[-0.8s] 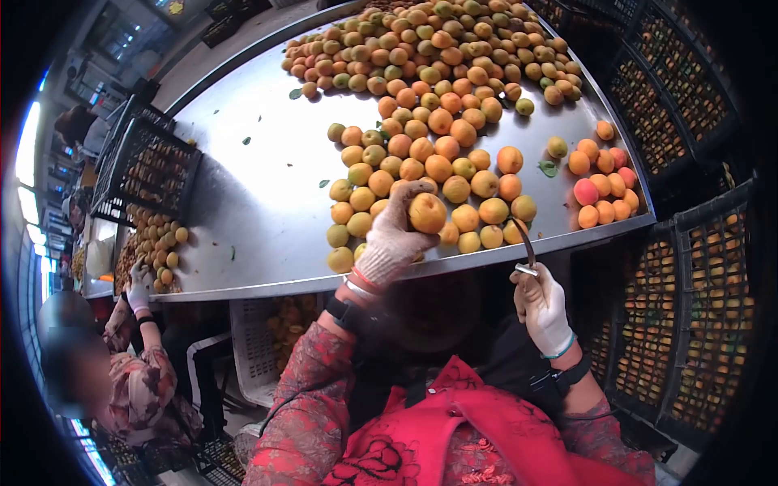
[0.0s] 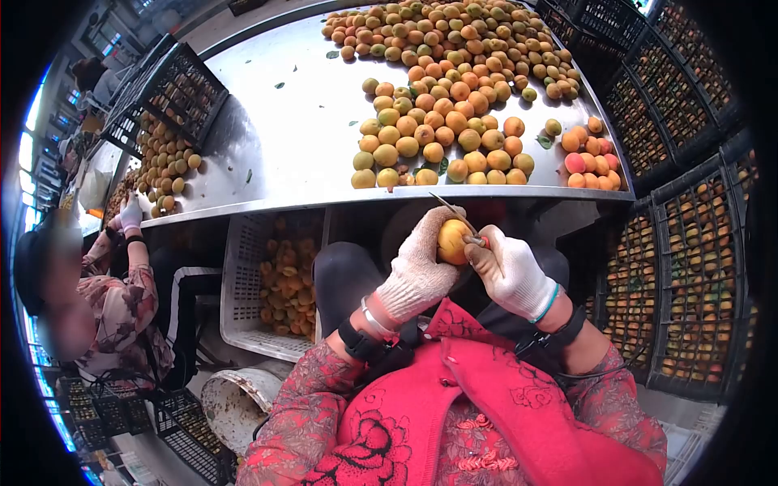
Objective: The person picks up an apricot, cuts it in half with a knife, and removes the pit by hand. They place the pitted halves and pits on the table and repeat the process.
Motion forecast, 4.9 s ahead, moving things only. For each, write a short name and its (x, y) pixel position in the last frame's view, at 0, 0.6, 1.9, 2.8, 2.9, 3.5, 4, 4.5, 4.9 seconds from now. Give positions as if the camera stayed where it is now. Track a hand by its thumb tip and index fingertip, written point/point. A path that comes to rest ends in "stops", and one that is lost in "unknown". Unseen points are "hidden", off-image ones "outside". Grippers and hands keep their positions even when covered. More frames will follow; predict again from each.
yellow-orange apricot: (453, 241) (442, 258) (442, 250) (452, 230) (452, 231) (463, 228) stops
small curved knife: (462, 222) (461, 243) (470, 272) (460, 253) (459, 253) (467, 248) stops
left hand: (465, 261)/(457, 216) (453, 269)/(445, 231) (451, 278)/(444, 218) (415, 212)/(470, 221) (416, 210)/(472, 220) (436, 214)/(478, 218) (417, 200)/(464, 204) (428, 205)/(472, 211) (442, 209)/(473, 220)
right hand: (466, 249)/(478, 250) (480, 248)/(470, 294) (465, 298)/(475, 293) (445, 274)/(456, 265) (447, 273)/(457, 264) (456, 265)/(464, 263) (457, 262)/(467, 254) stops

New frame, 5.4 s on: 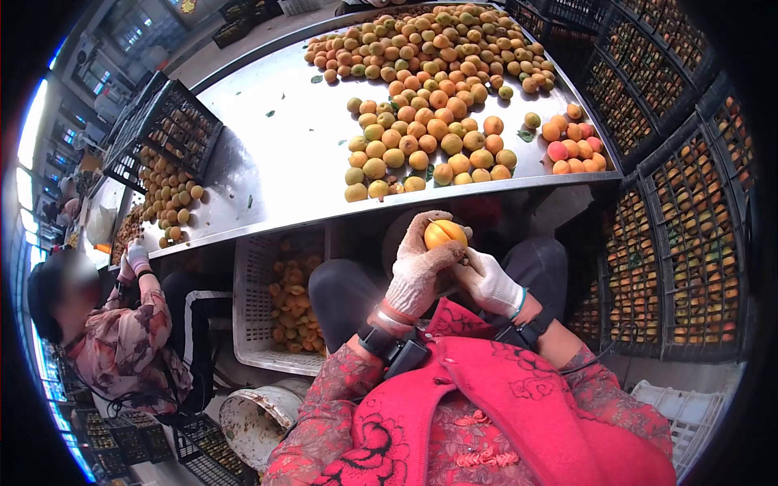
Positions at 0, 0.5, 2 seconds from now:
yellow-orange apricot: (445, 236) (449, 235) (415, 254)
left hand: (455, 244)/(449, 218) (463, 246)/(454, 216) (383, 234)/(415, 229)
right hand: (448, 266)/(441, 255) (459, 263)/(468, 225) (430, 278)/(419, 230)

